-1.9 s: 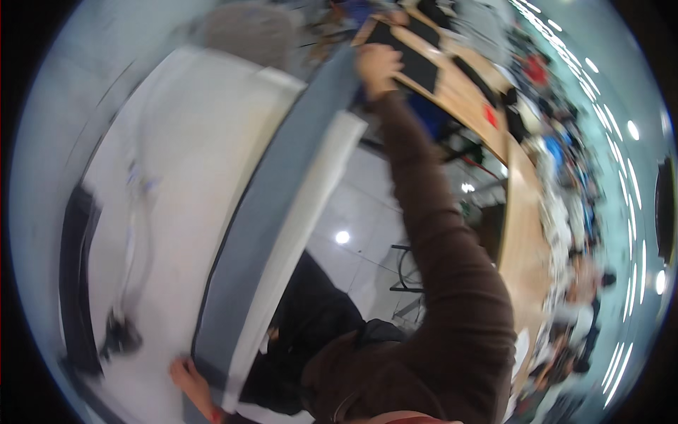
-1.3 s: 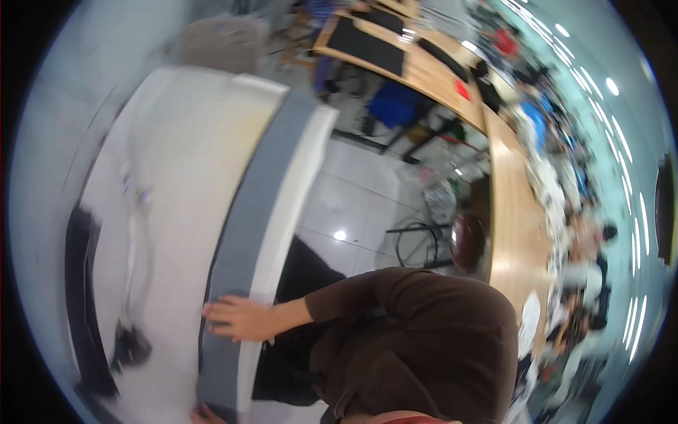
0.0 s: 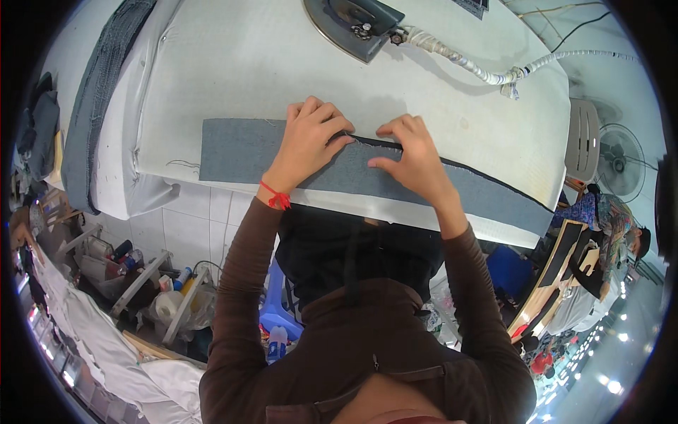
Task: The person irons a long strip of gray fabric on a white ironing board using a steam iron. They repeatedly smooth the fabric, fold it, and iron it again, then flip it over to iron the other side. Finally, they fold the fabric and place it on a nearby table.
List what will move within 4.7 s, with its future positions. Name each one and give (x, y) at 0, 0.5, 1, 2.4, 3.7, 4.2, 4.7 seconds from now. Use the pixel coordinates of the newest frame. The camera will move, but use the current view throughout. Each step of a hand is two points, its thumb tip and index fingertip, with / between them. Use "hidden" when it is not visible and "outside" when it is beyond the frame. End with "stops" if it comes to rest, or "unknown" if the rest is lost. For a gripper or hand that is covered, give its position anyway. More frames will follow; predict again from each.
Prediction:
long gray denim fabric strip: (362, 166) (378, 172) (409, 183) stops
steam iron with hose: (355, 23) (355, 23) (346, 22) (439, 68) (459, 125) (456, 126) (432, 153)
left hand: (348, 141)/(349, 131) (349, 125)/(346, 118) (356, 128)/(345, 118) (288, 113)/(284, 102) (370, 156)/(383, 141) (383, 167)/(386, 138) (377, 165)/(383, 140)
right hand: (375, 149)/(381, 131) (386, 119)/(391, 110) outside (428, 30)/(442, 39) (463, 113)/(474, 113) (459, 114)/(470, 116) (424, 153)/(444, 146)

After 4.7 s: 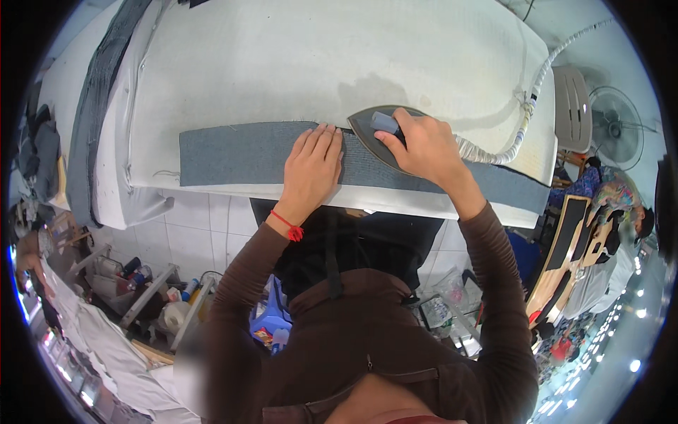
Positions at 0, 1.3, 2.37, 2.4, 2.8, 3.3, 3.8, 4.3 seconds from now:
steam iron with hose: (394, 136) (374, 132) (346, 130) (348, 129) (340, 130) (326, 126) (327, 129) (317, 128)
left hand: (338, 154)/(339, 129) (291, 140)/(302, 127) (273, 139)/(283, 128) (272, 137)/(281, 126) (260, 133)/(265, 122) (255, 141)/(264, 130) (247, 130)/(248, 121) (244, 143)/(252, 130)
right hand: (378, 135)/(400, 126) (356, 136)/(382, 127) (325, 137)/(353, 126) (324, 137)/(353, 126) (317, 137)/(346, 126) (304, 137)/(334, 124) (303, 135)/(332, 123) (294, 137)/(323, 124)

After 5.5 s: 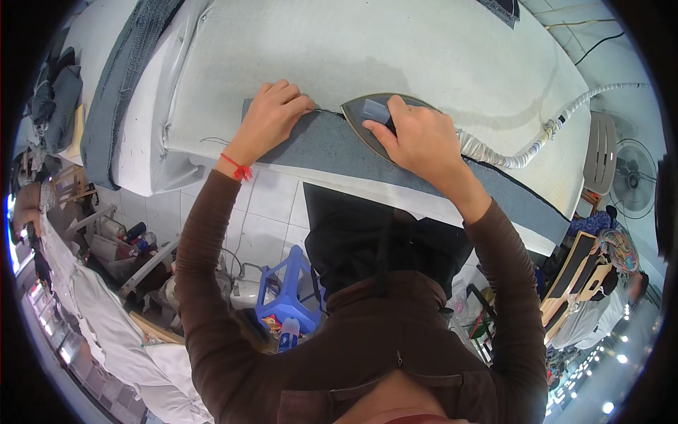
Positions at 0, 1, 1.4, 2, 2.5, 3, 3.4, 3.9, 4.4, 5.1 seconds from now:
steam iron with hose: (391, 125) (384, 121) (376, 121) (361, 112) (373, 120) (359, 115) (356, 115) (340, 109) (331, 112) (320, 111)
left hand: (302, 111)/(310, 107) (290, 107)/(290, 101) (280, 107)/(283, 103) (278, 113)/(286, 105) (275, 116)/(289, 108) (275, 111)/(282, 104) (264, 108)/(270, 103) (258, 110)/(264, 103) (249, 113)/(257, 103) (245, 123)/(253, 110)
right hand: (368, 125)/(399, 120) (355, 121)/(386, 114) (350, 120)/(381, 113) (330, 109)/(361, 100) (347, 114)/(376, 103) (326, 117)/(357, 103) (323, 118)/(356, 104) (299, 115)/(331, 97) (294, 116)/(326, 99) (285, 116)/(316, 98)

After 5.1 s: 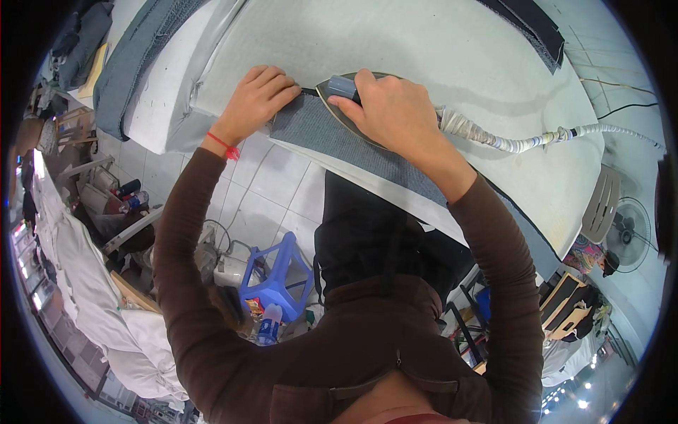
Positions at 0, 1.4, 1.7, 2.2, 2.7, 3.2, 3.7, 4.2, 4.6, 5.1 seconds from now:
steam iron with hose: (370, 107) (385, 112) (385, 112) (383, 112) (383, 112) (381, 112) (364, 105) (350, 100) (335, 96) (325, 90)
left hand: (283, 99)/(295, 88) (280, 87)/(285, 82) (275, 91)/(286, 86) (297, 91)/(287, 88) (297, 86)/(283, 82) (293, 109)/(291, 92) (294, 88)/(283, 89) (284, 89)/(278, 89) (261, 97)/(257, 92) (237, 108)/(203, 104)
right hand: (334, 102)/(367, 93) (356, 99)/(390, 97) (356, 99)/(390, 97) (354, 98)/(388, 96) (355, 97)/(387, 95) (351, 99)/(386, 96) (330, 91)/(366, 86) (313, 90)/(348, 80) (294, 88)/(328, 77) (278, 84)/(315, 73)

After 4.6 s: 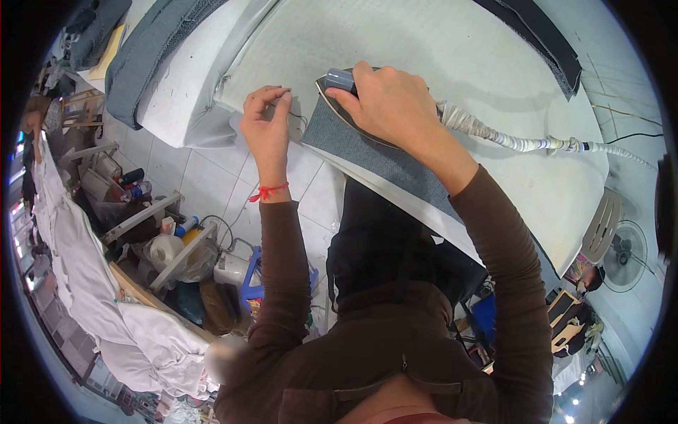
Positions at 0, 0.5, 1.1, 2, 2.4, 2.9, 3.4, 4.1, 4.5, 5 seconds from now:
long gray denim fabric strip: (426, 184) (426, 184) (426, 184) (426, 184) (432, 176) (444, 186) (444, 191) (402, 171) (492, 229) (530, 291)
steam iron with hose: (369, 106) (359, 98) (483, 164) (557, 143) stops
left hand: (290, 97)/(286, 92) (264, 106)/(229, 99) (264, 101)/(240, 93) (281, 121)/(271, 119) (297, 111)/(283, 115) (283, 89)/(268, 87) (283, 71)/(260, 82) (133, 34)/(122, 40) (433, 105)/(443, 74) (555, 268)/(550, 258)
right hand: (331, 93)/(364, 86) (315, 87)/(351, 80) (481, 149)/(496, 148) (530, 248)/(540, 248) (508, 239)/(527, 235) (518, 266)/(528, 268) (507, 300)/(506, 299) (517, 300)/(516, 297) (516, 283)/(527, 266) (548, 304)/(548, 297)

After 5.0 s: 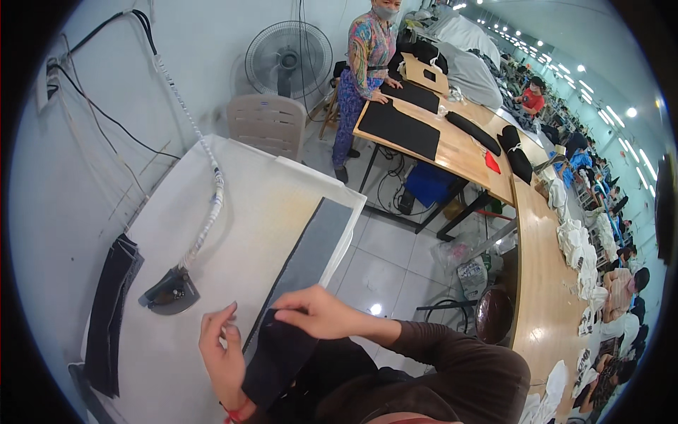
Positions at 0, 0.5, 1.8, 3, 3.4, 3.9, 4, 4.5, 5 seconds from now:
long gray denim fabric strip: (284, 323) (303, 277) (275, 299) (275, 299) (275, 299) (275, 299) (275, 299) (275, 299) (273, 306)
round brown stool with metal legs: (495, 315) (495, 315) (495, 315) (412, 239) (360, 187) (345, 172) stops
left hand: (233, 326)/(239, 314) (261, 330)/(254, 332) (187, 360)/(174, 353) (131, 388)/(122, 383) outside/(128, 421) outside outside (200, 415)/(196, 415) (210, 405)/(215, 405)
right hand: (276, 315)/(272, 312) (341, 181)/(344, 184) (414, 281)/(420, 283) (406, 263)/(405, 266) (352, 214)/(367, 213) (336, 215)/(339, 200) (344, 220)/(347, 210) (406, 288)/(406, 288) (323, 221)/(325, 213)

